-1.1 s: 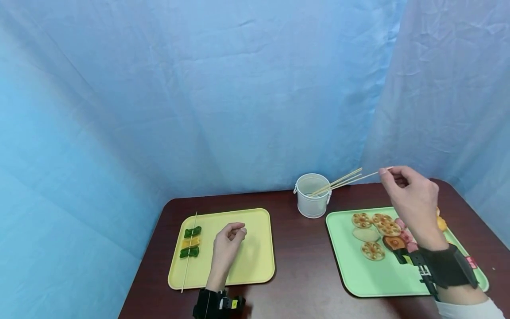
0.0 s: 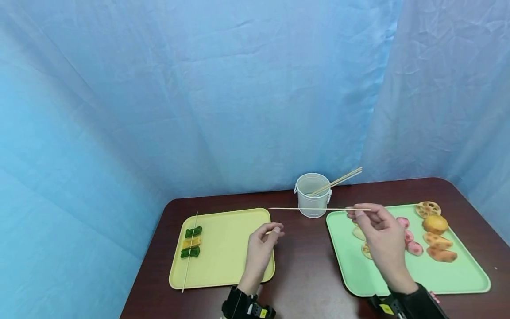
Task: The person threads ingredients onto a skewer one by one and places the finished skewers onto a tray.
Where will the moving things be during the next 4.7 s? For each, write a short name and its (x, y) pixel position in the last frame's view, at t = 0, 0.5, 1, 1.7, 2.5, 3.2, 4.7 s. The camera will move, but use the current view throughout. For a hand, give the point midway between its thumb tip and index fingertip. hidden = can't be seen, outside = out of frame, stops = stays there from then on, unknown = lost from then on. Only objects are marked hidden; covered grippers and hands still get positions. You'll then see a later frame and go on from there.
thin wooden skewer: (321, 209) (296, 218) (288, 222) (270, 218) (278, 223) (286, 228) (291, 232)
round lotus root slice: (367, 252) (367, 252) (367, 252) (367, 252) (367, 252) (368, 248) (357, 215)
left hand: (281, 226) (291, 218) (288, 216) (280, 220) (282, 231) (284, 236) (288, 240)
right hand: (357, 208) (334, 218) (319, 223) (342, 215) (367, 238) (370, 247) (360, 211)

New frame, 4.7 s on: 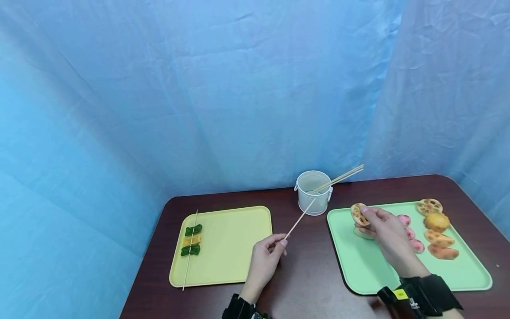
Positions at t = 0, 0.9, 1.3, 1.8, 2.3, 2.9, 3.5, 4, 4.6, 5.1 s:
thin wooden skewer: (292, 230) (306, 243) (308, 242) (308, 242) (309, 241) (311, 239) (311, 235) (312, 233) (317, 226) (317, 226)
round lotus root slice: (359, 214) (347, 211) (344, 211) (342, 211) (337, 214) (334, 216) (331, 216) (319, 224) (318, 226) (312, 231)
left hand: (288, 238) (300, 251) (301, 251) (302, 251) (305, 249) (307, 247) (306, 242) stops
right hand: (361, 209) (349, 205) (348, 206) (346, 204) (342, 207) (338, 208) (335, 211) (324, 220) (322, 220) (314, 225)

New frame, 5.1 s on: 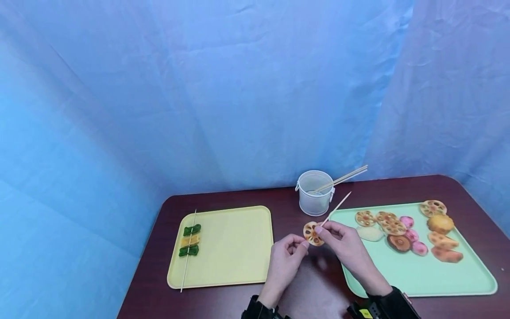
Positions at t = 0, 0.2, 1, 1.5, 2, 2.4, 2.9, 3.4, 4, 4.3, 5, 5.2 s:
thin wooden skewer: (320, 228) (320, 227) (320, 227) (311, 224) (309, 223) (309, 222) (310, 222) (314, 227) (322, 234) stops
round lotus root slice: (314, 234) (315, 234) (315, 234) (307, 230) (305, 230) (304, 229) (304, 229) (309, 234) (315, 241) stops
pale onion wedge: (370, 234) (370, 234) (370, 234) (370, 234) (370, 234) (366, 232) (366, 232) (366, 214) (369, 205) stops
right hand: (316, 227) (317, 227) (324, 224) (370, 215) (369, 226) (367, 230) (365, 231) (363, 211) (368, 203) stops

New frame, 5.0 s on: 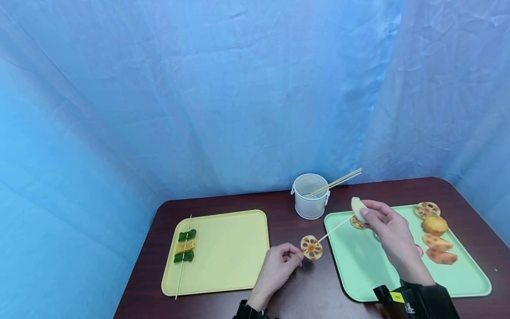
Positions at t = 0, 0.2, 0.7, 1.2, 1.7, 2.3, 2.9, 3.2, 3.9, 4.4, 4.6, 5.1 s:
thin wooden skewer: (320, 240) (320, 240) (319, 240) (320, 237) (319, 237) (319, 237) (312, 233) stops
round lotus root slice: (312, 247) (312, 247) (311, 247) (314, 244) (314, 243) (313, 243) (307, 240) stops
pale onion wedge: (359, 208) (359, 208) (350, 212) (340, 217) (332, 221) (323, 229) (318, 226) stops
round lotus root slice: (359, 222) (359, 222) (359, 222) (359, 222) (359, 222) (359, 222) (359, 222) (359, 222) (357, 220) (359, 223) (360, 221) (352, 212)
right hand: (362, 206) (362, 206) (355, 208) (346, 213) (339, 217) (329, 226) (368, 211) (365, 213) (360, 220) (359, 224) (359, 222) (352, 210)

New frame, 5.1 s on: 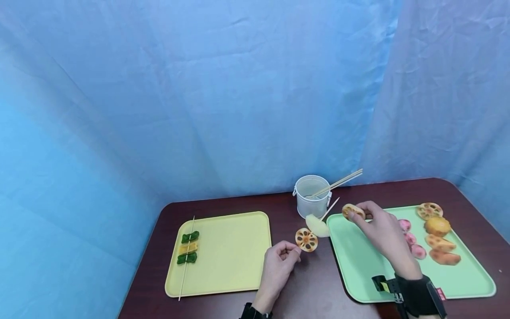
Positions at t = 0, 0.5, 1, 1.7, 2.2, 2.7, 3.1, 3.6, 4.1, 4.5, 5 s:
thin wooden skewer: (311, 232) (311, 234) (316, 238) (318, 239) (319, 240) (316, 239) stops
round lotus root slice: (353, 212) (356, 206) (360, 205) (360, 204) (352, 206) (343, 210) (335, 215) (332, 217) (331, 217) (332, 218) (328, 219)
right hand: (353, 210) (359, 202) (363, 203) (364, 203) (357, 202) (349, 205) (341, 211) (336, 214) (335, 215) stops

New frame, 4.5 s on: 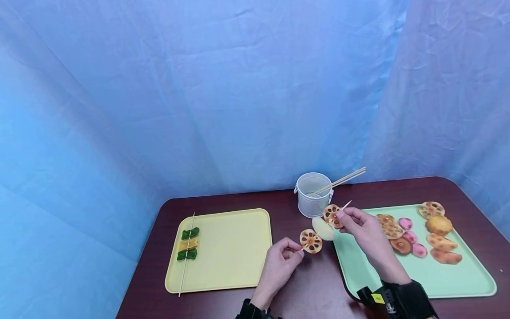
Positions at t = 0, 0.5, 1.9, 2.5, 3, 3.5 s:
thin wooden skewer: (318, 235) (316, 235) (257, 229) (216, 244) (206, 251) (206, 251)
round lotus root slice: (311, 241) (308, 242) (256, 234) (215, 245) (206, 251) (206, 251)
pale onion wedge: (323, 229) (320, 230) (260, 218) (217, 230) (207, 237) (208, 238)
round lotus root slice: (334, 216) (330, 217) (261, 201) (219, 215) (208, 223) (209, 225)
left hand: (304, 251) (302, 250) (258, 248) (217, 257) (207, 261) (206, 262)
right hand: (338, 213) (335, 215) (349, 209) stops

